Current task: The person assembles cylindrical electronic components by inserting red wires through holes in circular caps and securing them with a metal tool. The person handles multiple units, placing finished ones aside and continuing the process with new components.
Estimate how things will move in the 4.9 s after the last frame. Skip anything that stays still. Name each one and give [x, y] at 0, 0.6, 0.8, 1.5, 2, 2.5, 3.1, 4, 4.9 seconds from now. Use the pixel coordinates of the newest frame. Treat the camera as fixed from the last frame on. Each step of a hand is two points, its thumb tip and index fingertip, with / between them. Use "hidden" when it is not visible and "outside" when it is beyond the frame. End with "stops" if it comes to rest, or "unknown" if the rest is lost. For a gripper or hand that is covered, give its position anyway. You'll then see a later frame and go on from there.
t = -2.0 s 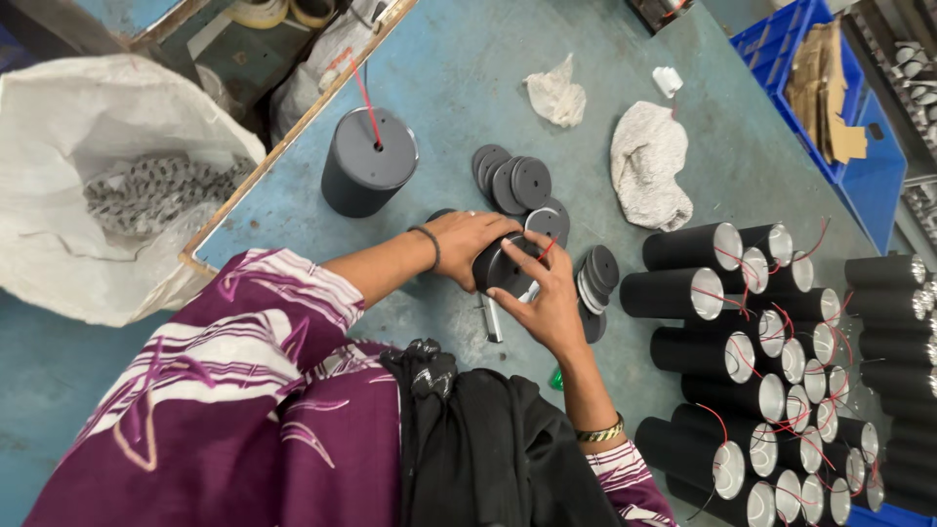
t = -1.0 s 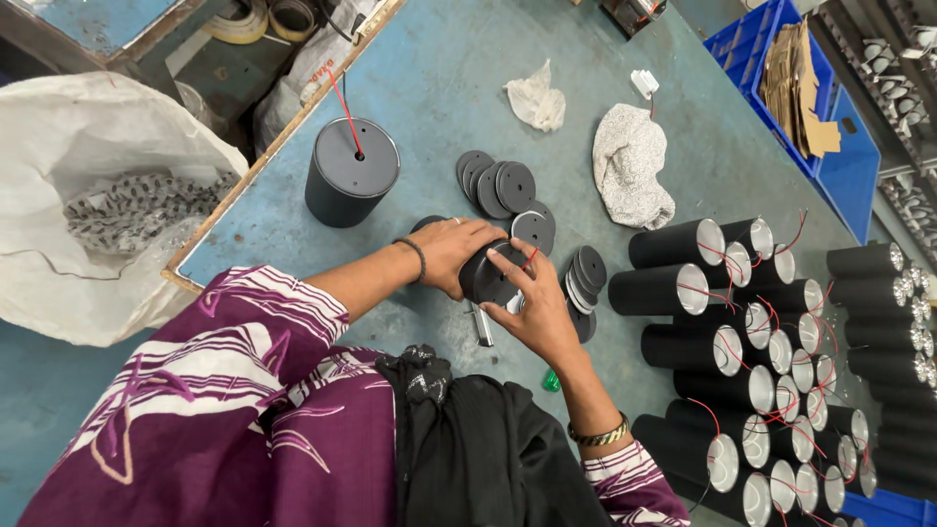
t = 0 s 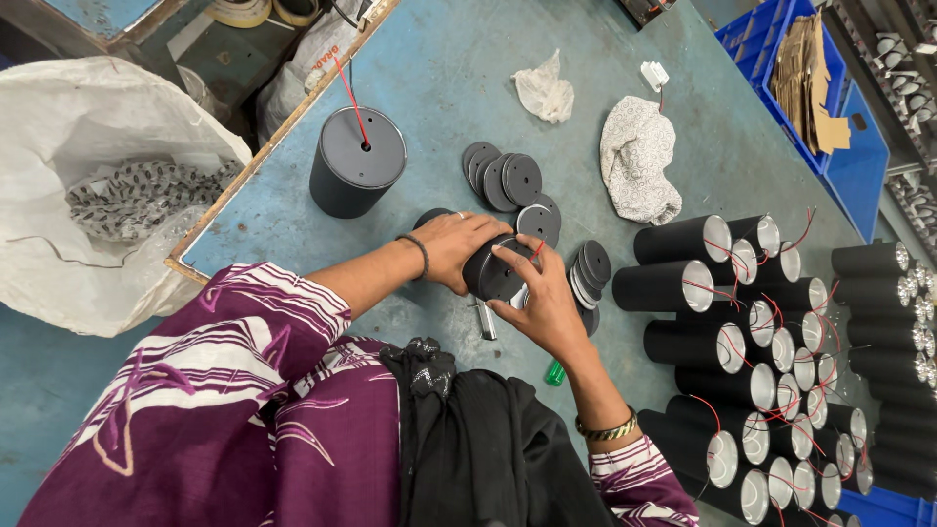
black cylindrical housing: [466, 255] [468, 259] [468, 258] [475, 266] [480, 273] stops
black round cap with holes: [505, 269] [507, 276] [507, 275] [514, 282] stops
left hand: [466, 292]/[518, 229] [470, 297]/[519, 234] [472, 297]/[519, 235] [475, 305]/[524, 242] [481, 311]/[525, 248] stops
right hand: [491, 308]/[496, 250] [492, 311]/[504, 252] [492, 310]/[504, 251] [496, 316]/[512, 257] [512, 327]/[506, 269] [512, 325]/[507, 270] [511, 324]/[506, 270] [512, 324]/[507, 270] [509, 323]/[514, 263]

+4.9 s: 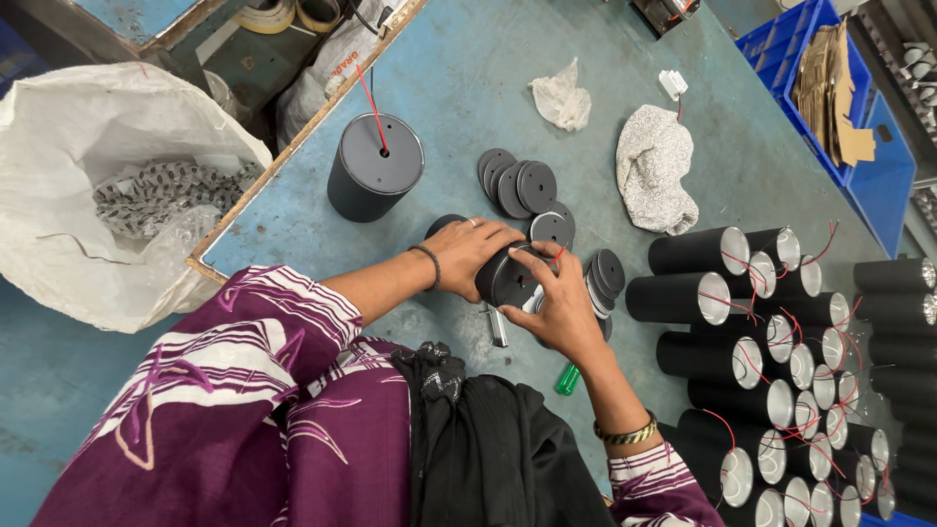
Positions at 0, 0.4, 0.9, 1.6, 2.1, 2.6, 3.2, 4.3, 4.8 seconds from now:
black round cap with holes: [517, 278] [514, 279] [513, 279] [514, 284] [514, 279] [502, 276] [516, 287] [506, 264] [505, 260]
left hand: [478, 298]/[526, 237] [477, 299]/[525, 237] [478, 300]/[525, 236] [477, 305]/[527, 244] [480, 302]/[530, 239] [468, 296]/[519, 236] [475, 308]/[525, 248] [470, 290]/[512, 223] [470, 286]/[508, 216]
right hand: [505, 314]/[515, 251] [506, 314]/[507, 258] [510, 320]/[497, 265] [513, 322]/[504, 271] [501, 315]/[506, 265] [472, 295]/[488, 248] [499, 316]/[508, 265] [502, 300]/[497, 242] [505, 296]/[496, 244]

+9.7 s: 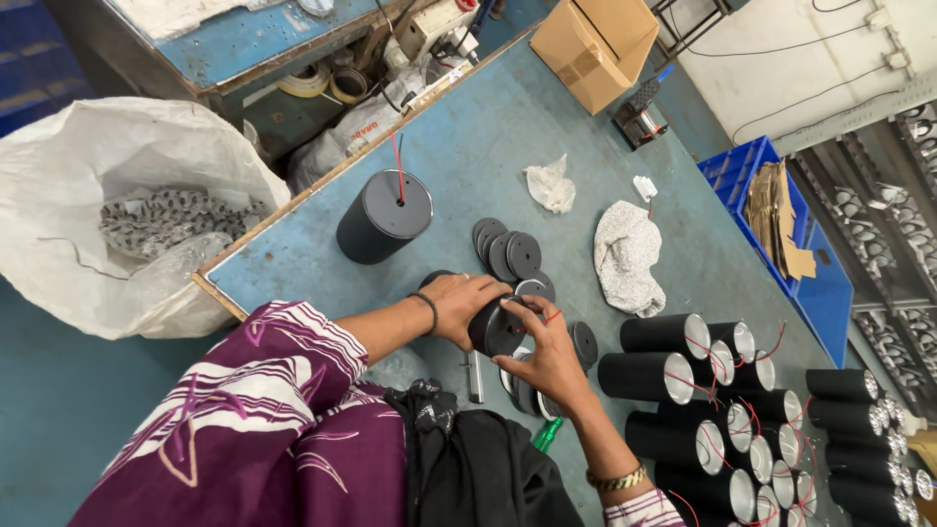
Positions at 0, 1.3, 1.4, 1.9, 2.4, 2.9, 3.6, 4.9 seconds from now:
right hand: [497, 364]/[505, 303] [495, 360]/[514, 299] [493, 359]/[517, 301] [506, 365]/[497, 315] [509, 366]/[499, 318] [512, 366]/[501, 320] [493, 353]/[520, 297] [497, 335]/[523, 300]

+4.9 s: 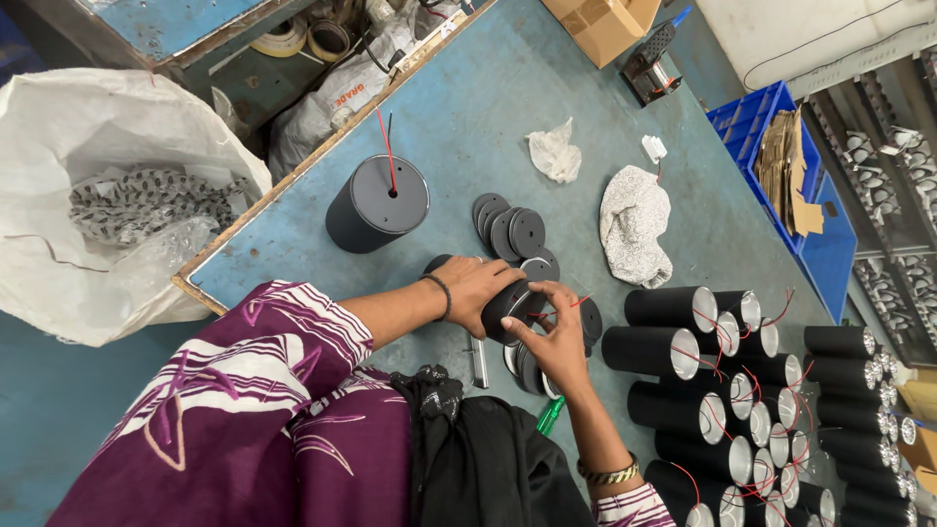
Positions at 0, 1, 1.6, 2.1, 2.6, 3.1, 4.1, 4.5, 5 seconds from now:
right hand: [504, 323]/[530, 287] [496, 344]/[516, 283] [500, 353]/[516, 292] [500, 349]/[521, 291] [500, 351]/[519, 294] [495, 352]/[509, 296] stops

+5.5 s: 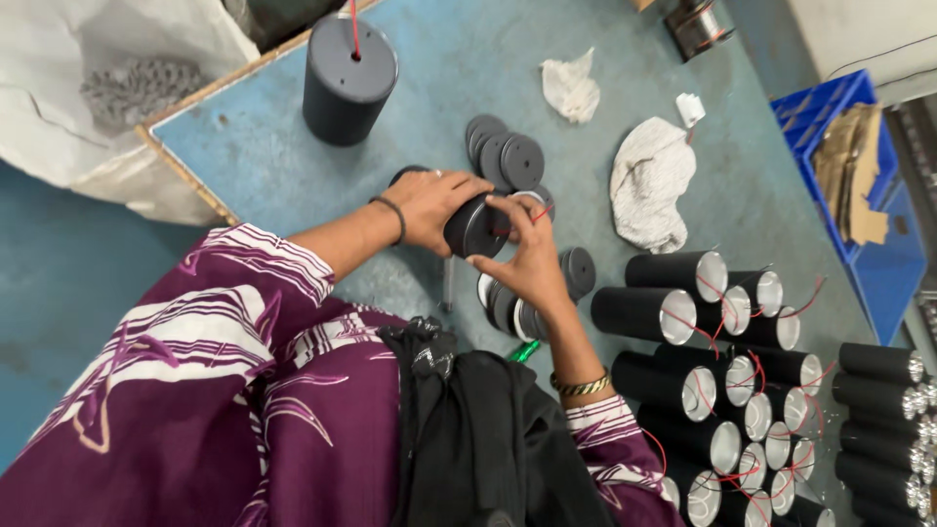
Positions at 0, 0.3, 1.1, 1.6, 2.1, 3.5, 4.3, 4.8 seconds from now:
left hand: [451, 255]/[497, 183] [453, 252]/[496, 177] [451, 246]/[491, 165] [450, 246]/[490, 168] [450, 248]/[494, 172] [456, 247]/[497, 176] [460, 266]/[501, 194] [462, 259]/[505, 195]
right hand: [472, 262]/[490, 200] [472, 255]/[490, 194] [475, 261]/[484, 180] [464, 258]/[488, 179] [466, 261]/[486, 181] [473, 255]/[502, 190] [461, 269]/[489, 207] [466, 261]/[500, 205]

